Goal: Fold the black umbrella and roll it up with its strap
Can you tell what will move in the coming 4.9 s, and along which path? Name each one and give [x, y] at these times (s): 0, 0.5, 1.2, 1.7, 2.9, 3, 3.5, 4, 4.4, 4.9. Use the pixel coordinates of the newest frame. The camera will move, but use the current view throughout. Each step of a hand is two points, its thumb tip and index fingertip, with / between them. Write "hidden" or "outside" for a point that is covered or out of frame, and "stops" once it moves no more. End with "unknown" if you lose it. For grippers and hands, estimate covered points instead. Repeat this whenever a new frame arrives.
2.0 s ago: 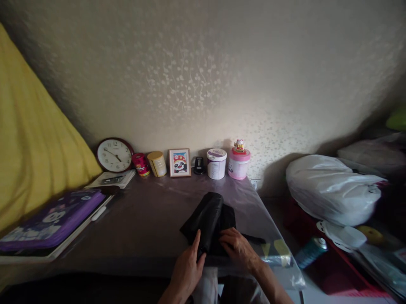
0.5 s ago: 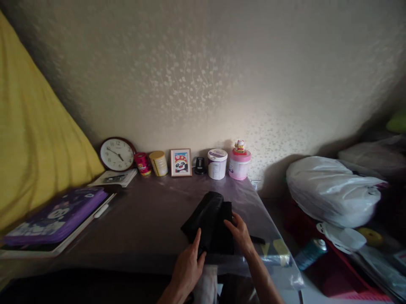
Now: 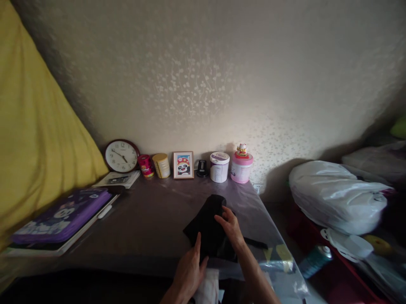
black folding umbrella: [210, 225] [209, 226] [208, 228] [208, 226] [233, 235] [230, 234] [224, 231] [216, 230] stops
right hand: [216, 215]/[220, 207] [208, 215]/[210, 206] [200, 211]/[205, 202] [196, 212]/[197, 207] unknown

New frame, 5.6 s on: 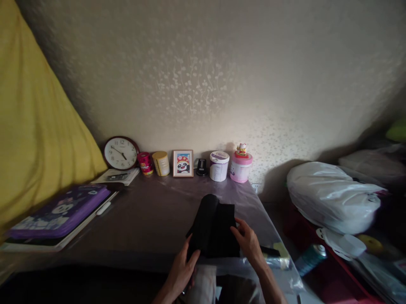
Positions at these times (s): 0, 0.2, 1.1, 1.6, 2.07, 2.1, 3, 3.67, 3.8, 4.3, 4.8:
left hand: [200, 246]/[193, 234] [198, 247]/[194, 232] [197, 251]/[188, 234] [198, 253]/[192, 228] [199, 257]/[196, 229] [199, 257]/[195, 229] [198, 256]/[193, 233] [201, 253]/[192, 233] stops
right hand: [233, 226]/[233, 220] [226, 220]/[226, 213] [194, 217]/[196, 206] [197, 216]/[196, 209] [197, 215]/[194, 211] [198, 215]/[195, 212] [212, 208]/[206, 204] [233, 216]/[231, 214] [231, 217]/[230, 215] [225, 221]/[225, 219] [212, 211]/[213, 207]

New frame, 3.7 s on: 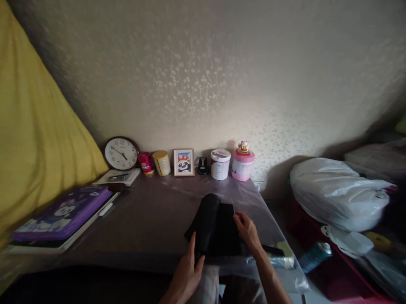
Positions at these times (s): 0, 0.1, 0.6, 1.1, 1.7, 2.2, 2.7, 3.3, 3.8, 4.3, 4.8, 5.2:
right hand: [236, 216]/[234, 214] [234, 217]/[232, 215] [228, 221]/[227, 218] [214, 211]/[215, 207] [201, 211]/[202, 206] [197, 227]/[192, 227] [197, 233]/[190, 225] [209, 205]/[204, 203] [227, 206]/[223, 202] [229, 213]/[227, 211] [221, 218]/[222, 213] [208, 210]/[211, 203]

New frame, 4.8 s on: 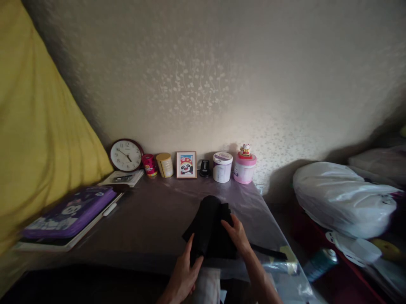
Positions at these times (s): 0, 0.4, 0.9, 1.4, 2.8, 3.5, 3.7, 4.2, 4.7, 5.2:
right hand: [223, 220]/[224, 216] [210, 212]/[212, 206] [209, 212]/[213, 202] [207, 211]/[211, 200] [201, 242]/[190, 242] [210, 205]/[206, 200] [207, 212]/[201, 209] [236, 213]/[234, 212] [230, 214]/[230, 212] [225, 221]/[226, 215]

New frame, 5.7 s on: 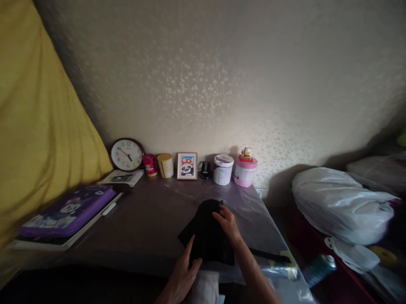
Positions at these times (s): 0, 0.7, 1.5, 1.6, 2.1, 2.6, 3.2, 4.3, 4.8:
left hand: [201, 254]/[194, 234] [200, 257]/[194, 235] [199, 259]/[187, 236] [199, 259]/[186, 235] [201, 258]/[193, 236] [199, 258]/[193, 236] [201, 255]/[192, 238] stops
right hand: [214, 212]/[217, 205] [210, 216]/[207, 212] [203, 238]/[193, 237] [200, 240]/[191, 239] [208, 224]/[201, 220] [214, 215]/[209, 209] [230, 218]/[227, 217] [229, 220]/[228, 219] [224, 214]/[223, 214]

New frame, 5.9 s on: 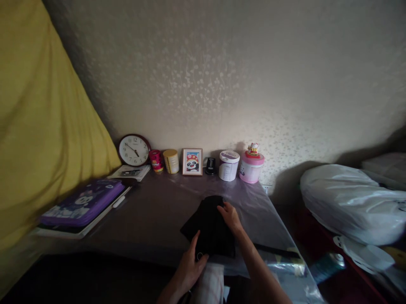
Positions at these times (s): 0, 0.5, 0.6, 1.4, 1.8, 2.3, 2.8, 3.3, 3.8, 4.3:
left hand: [207, 253]/[199, 230] [206, 253]/[200, 231] [206, 253]/[200, 231] [208, 254]/[194, 229] [209, 252]/[200, 231] [209, 252]/[200, 231] [209, 252]/[200, 230] [208, 255]/[201, 229] [208, 261]/[205, 230] [203, 266]/[207, 233]
right hand: [219, 206]/[219, 203] [218, 211]/[215, 205] [216, 215]/[214, 207] [205, 236]/[201, 235] [210, 233]/[205, 230] [223, 212]/[218, 207] [219, 213]/[215, 206] [216, 208]/[215, 201] [220, 214]/[220, 206] [216, 214]/[219, 207]

